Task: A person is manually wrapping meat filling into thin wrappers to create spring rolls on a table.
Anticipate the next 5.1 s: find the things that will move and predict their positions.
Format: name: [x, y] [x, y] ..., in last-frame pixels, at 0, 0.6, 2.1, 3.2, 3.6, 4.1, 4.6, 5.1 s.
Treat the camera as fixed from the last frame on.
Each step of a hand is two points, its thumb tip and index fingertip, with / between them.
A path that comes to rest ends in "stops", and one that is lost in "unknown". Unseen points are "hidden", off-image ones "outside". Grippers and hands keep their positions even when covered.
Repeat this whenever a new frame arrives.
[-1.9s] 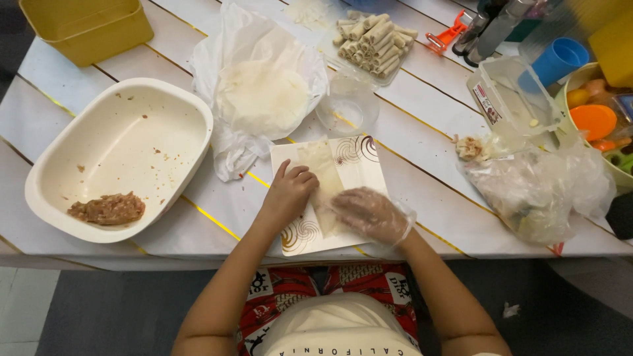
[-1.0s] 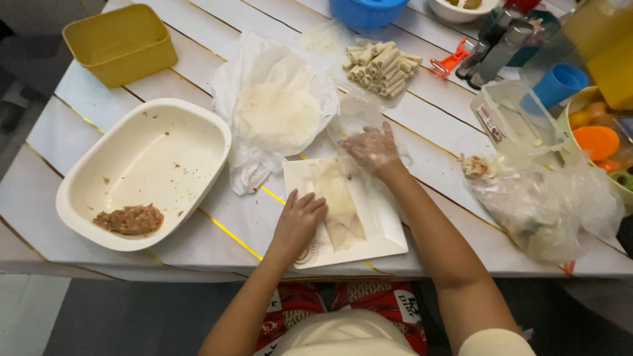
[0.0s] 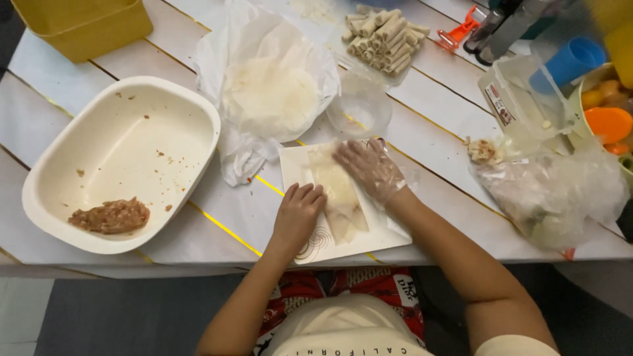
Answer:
spring roll wrapper with meat filling: [336, 196] [335, 196] [337, 196] [337, 190] [338, 190] [337, 188] [334, 182] [333, 178]
left hand: [321, 202]/[326, 199] [323, 203]/[326, 199] [334, 214]/[333, 211] [333, 208]/[330, 202] [334, 212]/[338, 208] [339, 213]/[336, 207] [337, 199]/[332, 189] [328, 201]/[332, 196]
right hand: [361, 173]/[336, 156] [354, 193]/[329, 179] [372, 226]/[350, 206] [353, 199]/[357, 198] [351, 200]/[353, 192] [343, 210]/[341, 203] [342, 205]/[339, 197] [341, 199]/[340, 192]

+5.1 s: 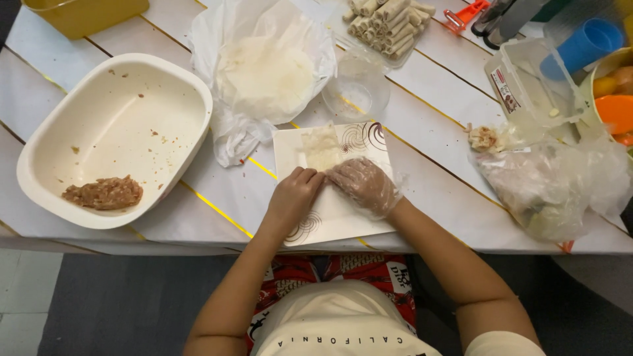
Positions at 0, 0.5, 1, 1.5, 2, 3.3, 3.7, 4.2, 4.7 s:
spring roll wrapper with meat filling: [323, 160] [322, 157] [320, 154] [319, 148] [322, 171] [323, 171] [324, 171] [332, 170] [333, 169]
left hand: [319, 183]/[323, 178] [321, 175]/[320, 175] [314, 170]/[318, 167] [313, 161]/[317, 158] [303, 174]/[308, 166] [313, 181]/[316, 178] [313, 182]/[314, 183] [319, 186]/[320, 179] [323, 188]/[323, 178]
right hand: [330, 181]/[330, 174] [329, 180]/[325, 171] [326, 172]/[325, 159] [323, 149]/[322, 149] [335, 183]/[331, 175] [337, 184]/[331, 174] [337, 183]/[331, 174] [365, 166]/[359, 149] [351, 179]/[348, 157]

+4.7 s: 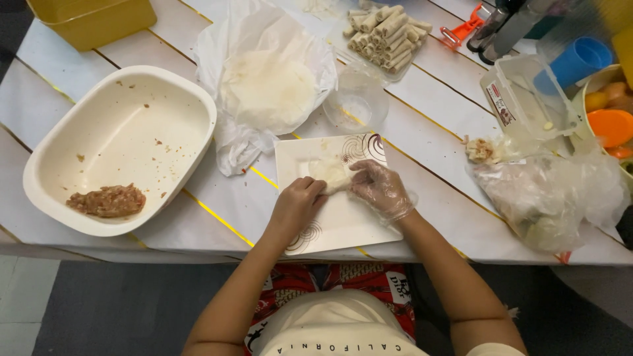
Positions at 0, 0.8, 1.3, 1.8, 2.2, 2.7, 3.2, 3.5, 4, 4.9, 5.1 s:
spring roll wrapper with meat filling: [334, 179] [331, 178] [329, 180] [329, 179] [328, 178] [328, 180] [330, 176] [330, 173] [330, 166] [337, 143] [335, 142]
left hand: [324, 198]/[323, 188] [326, 188]/[324, 184] [328, 190]/[324, 181] [325, 181]/[321, 179] [321, 185]/[325, 180] [320, 182]/[323, 178] [320, 180]/[325, 174] [323, 173]/[321, 170] [326, 181]/[329, 156] [341, 153]/[339, 134] [331, 151]/[329, 135]
right hand: [352, 189]/[348, 168] [344, 184]/[341, 178] [334, 185]/[332, 179] [334, 184]/[332, 179] [333, 178]/[331, 169] [330, 183]/[331, 176] [332, 179]/[333, 176] [334, 175]/[333, 168] [334, 177]/[330, 158] [352, 139]/[346, 129] [346, 153]/[347, 135]

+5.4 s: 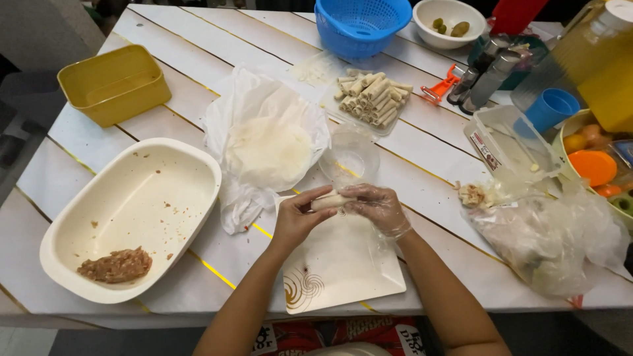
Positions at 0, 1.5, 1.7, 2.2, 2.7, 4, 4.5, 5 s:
spring roll wrapper with meat filling: [331, 202] [297, 161] [289, 162] [281, 162] [282, 159] [273, 167] [273, 164] [273, 161]
clear tray of spring rolls: [370, 99] [370, 99] [370, 99] [367, 97] [397, 130] [400, 145] stops
finished spring roll: hidden hidden hidden hidden hidden [402, 109] [396, 107] [388, 111]
left hand: [335, 213]/[327, 189] [294, 165]/[290, 153] [285, 165]/[286, 155] [275, 167]/[274, 155] [275, 163]/[276, 152] [267, 172]/[266, 161] [266, 169]/[267, 157] [265, 166]/[267, 155]
right hand: [344, 210]/[343, 194] [404, 143]/[402, 136] [401, 126]/[397, 116] [393, 122]/[389, 118] [405, 166]/[402, 157] [408, 110]/[404, 104] [402, 108]/[395, 103] [393, 114]/[390, 108]

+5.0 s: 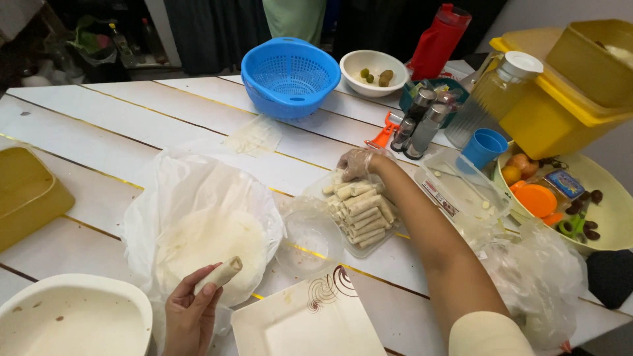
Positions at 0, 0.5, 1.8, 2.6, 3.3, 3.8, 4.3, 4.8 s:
finished spring roll: [339, 176] [341, 161] [357, 159] [339, 168] [341, 169] hidden hidden hidden
right hand: [345, 180]/[340, 171] [346, 169]/[336, 157] [360, 163]/[363, 155] [347, 175]/[330, 157] [349, 177]/[338, 161] [343, 182]/[337, 178] [339, 182]/[337, 177] [353, 172]/[346, 169]

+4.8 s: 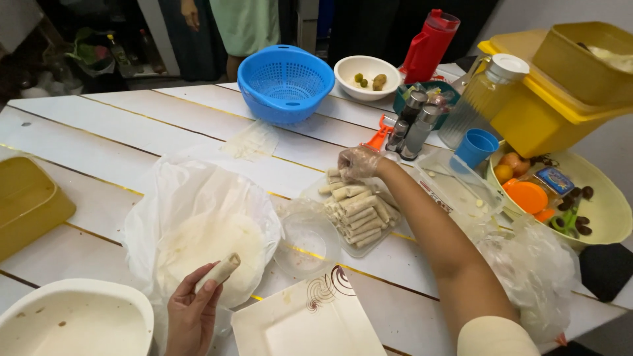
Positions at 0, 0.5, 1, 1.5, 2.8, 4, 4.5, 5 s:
spring roll wrapper with meat filling: [220, 272] [218, 271] [219, 269] [218, 269] [215, 266] [218, 262] [215, 261] [227, 217]
finished spring roll: [337, 173] [355, 158] [342, 177] [337, 177] [341, 178] hidden hidden hidden
left hand: [211, 282]/[211, 266] [210, 281]/[209, 265] [211, 280]/[212, 263] [210, 280]/[210, 264] [207, 276]/[208, 261] [208, 272]/[206, 256] [210, 274]/[205, 252] [194, 273]/[202, 253]
right hand: [348, 173]/[342, 171] [359, 150]/[357, 147] [351, 168]/[347, 166] [346, 181]/[338, 183] [361, 183]/[349, 180] [344, 167]/[338, 157] [349, 162]/[347, 154] [365, 190]/[350, 184]

